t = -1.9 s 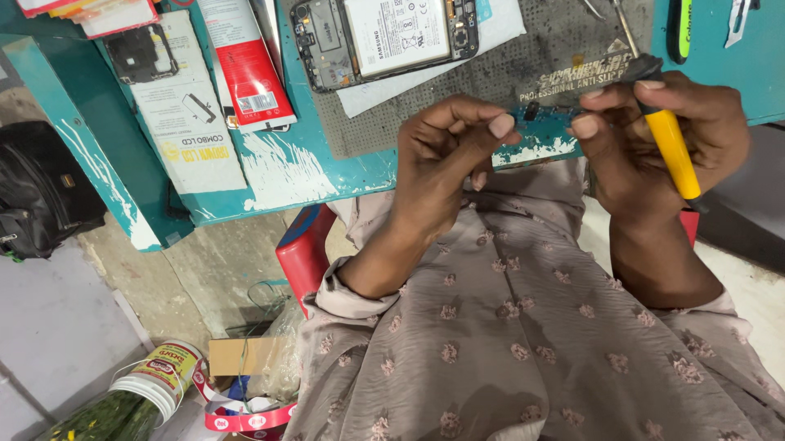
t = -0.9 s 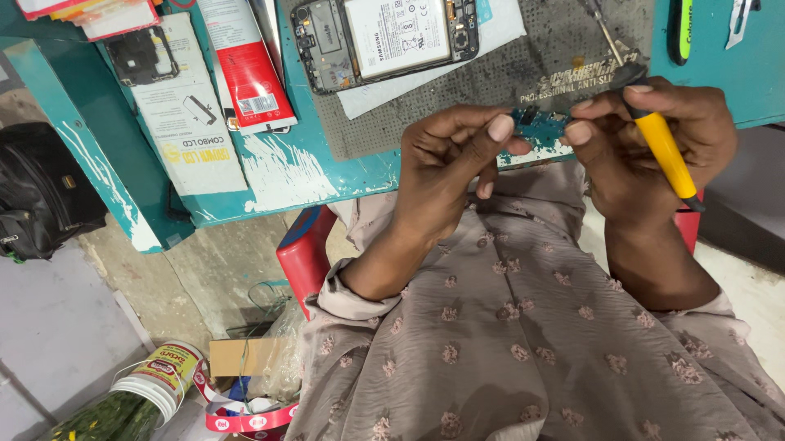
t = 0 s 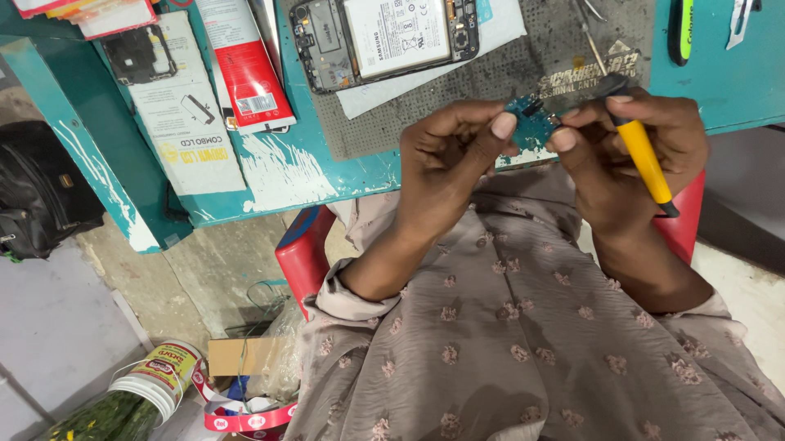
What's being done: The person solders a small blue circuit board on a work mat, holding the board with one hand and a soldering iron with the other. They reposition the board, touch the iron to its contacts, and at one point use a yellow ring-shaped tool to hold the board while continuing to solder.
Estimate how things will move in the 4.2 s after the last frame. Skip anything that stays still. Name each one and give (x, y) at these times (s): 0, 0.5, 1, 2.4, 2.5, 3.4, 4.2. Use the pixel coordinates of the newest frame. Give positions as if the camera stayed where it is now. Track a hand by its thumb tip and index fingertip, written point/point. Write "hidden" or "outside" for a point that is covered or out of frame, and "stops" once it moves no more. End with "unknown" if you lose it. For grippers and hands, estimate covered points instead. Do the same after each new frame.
small blue circuit board: (531, 123) (508, 105) (515, 96) (510, 91) stops
yellow-handled soldering iron: (617, 97) (705, 91) (742, 82) (387, 132) (401, 136) (424, 152) (426, 153)
small metal scalpel blade: (740, 22) (740, 22) (740, 22) (738, 13) (739, 2) hidden hidden
left hand: (500, 129)/(507, 118) (494, 105)/(497, 73) (503, 107)/(505, 83) (407, 161)/(418, 155) (413, 164)/(419, 165) (432, 183)/(421, 189) (433, 181)/(424, 188)
right hand: (566, 137)/(618, 109) (753, 118)/(727, 75) outside/(741, 83) (663, 122)/(681, 111) (744, 61)/(764, 56) (781, 46)/outside (775, 59)/(784, 51)

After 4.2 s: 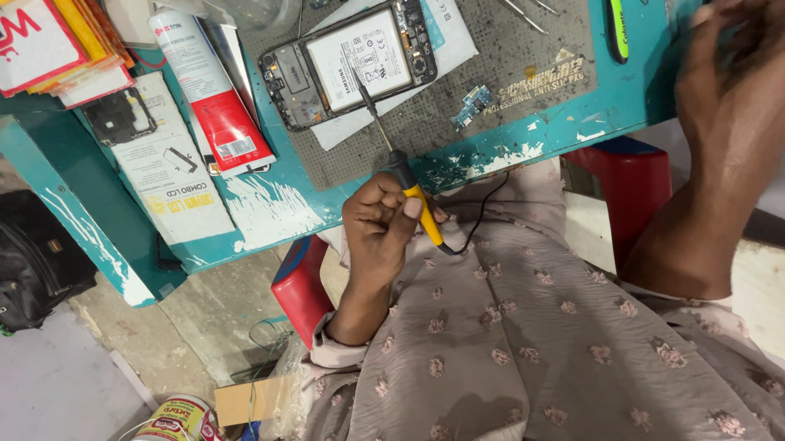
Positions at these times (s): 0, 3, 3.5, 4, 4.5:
yellow-handled soldering iron: (404, 173) (409, 166) (431, 153) (434, 146) (433, 147)
small metal scalpel blade: hidden hidden (526, 121) (496, 128) (490, 124)
left hand: (414, 199)/(406, 206) (421, 190)/(419, 195) (442, 176)/(451, 174) (443, 169)/(457, 152) (444, 170)/(457, 159)

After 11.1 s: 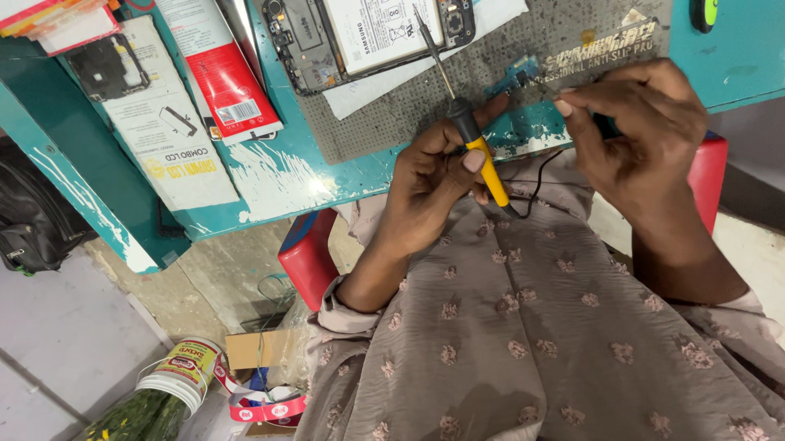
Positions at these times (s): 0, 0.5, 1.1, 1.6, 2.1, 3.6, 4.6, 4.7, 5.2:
yellow-handled soldering iron: (465, 124) (463, 124) (464, 123) (465, 123) (465, 123) (456, 119) (536, 197) (527, 196) (519, 185)
small metal scalpel blade: (545, 92) (554, 87) (555, 98) (547, 92) (561, 88) hidden (739, 46) (727, 56) (641, 105)
left hand: (474, 154)/(484, 150) (473, 155)/(485, 149) (474, 156)/(485, 149) (475, 154)/(486, 150) (474, 154)/(485, 150) (465, 147)/(473, 150) (521, 230)/(515, 219) (515, 226)/(509, 219) (503, 215)/(493, 210)
right hand: (568, 94)/(570, 96) (577, 100)/(576, 95) (581, 110)/(581, 105) (570, 103)/(576, 96) (591, 97)/(594, 91) outside (773, 82)/(773, 66) (761, 85)/(763, 76) (672, 116)/(676, 113)

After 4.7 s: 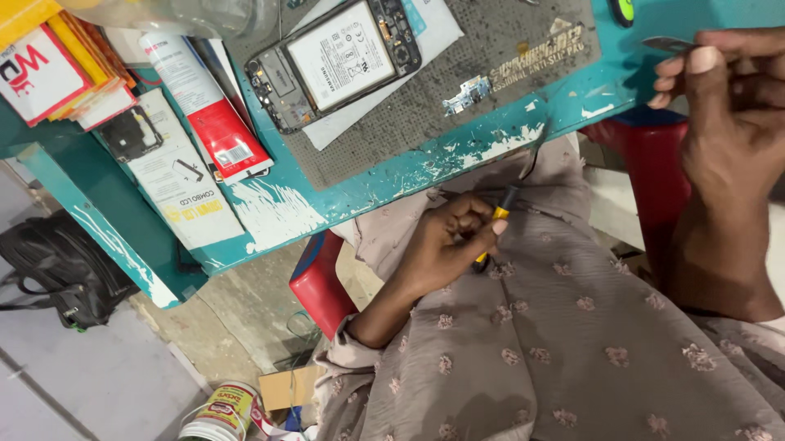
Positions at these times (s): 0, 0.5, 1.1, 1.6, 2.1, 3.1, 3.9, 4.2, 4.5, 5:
yellow-handled soldering iron: (508, 198) (499, 190) (491, 189) (495, 190) (490, 194) (478, 190) (480, 191) (444, 206) (462, 171) (632, 127)
small metal scalpel blade: (669, 44) (592, 99) (561, 120) (565, 108) (569, 103) (547, 110) hidden hidden hidden hidden
left hand: (501, 228)/(495, 223) (488, 219)/(479, 216) (475, 218)/(474, 204) (481, 222)/(476, 205) (474, 223)/(471, 202) (460, 208)/(466, 218) (460, 215)/(465, 217) (456, 231)/(465, 221) (486, 203)/(506, 200) (574, 194)/(574, 149)
right hand: (707, 64)/(707, 57) (621, 105)/(625, 101) (578, 139)/(577, 127) (580, 130)/(580, 116) (578, 127)/(567, 118) (561, 134)/(551, 123) (690, 65)/(696, 50) (744, 32)/(754, 13) (548, 373)/(523, 333) (691, 174)/(650, 130)

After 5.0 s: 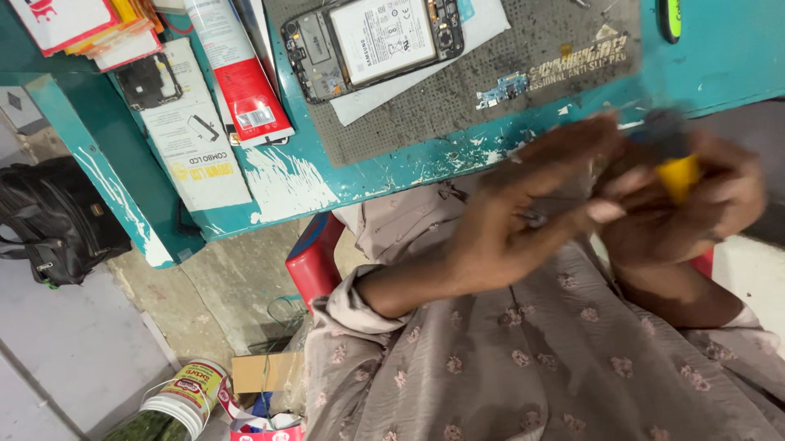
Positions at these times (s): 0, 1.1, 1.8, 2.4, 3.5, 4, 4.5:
small blue circuit board: (502, 92) hidden (478, 97) (481, 95) (403, 107) stops
yellow-handled soldering iron: (666, 141) outside (732, 89) (600, 164) hidden hidden hidden
left hand: (601, 200)/(609, 154) (469, 120)/(465, 114) (468, 127)/(462, 105) (470, 125)/(462, 101) (311, 348)/(305, 253) (320, 363)/(316, 291) (334, 375)/(330, 310)
right hand: (721, 193)/(683, 146) outside (750, 114)/(725, 97) (591, 166)/(613, 153) (760, 221)/outside outside outside

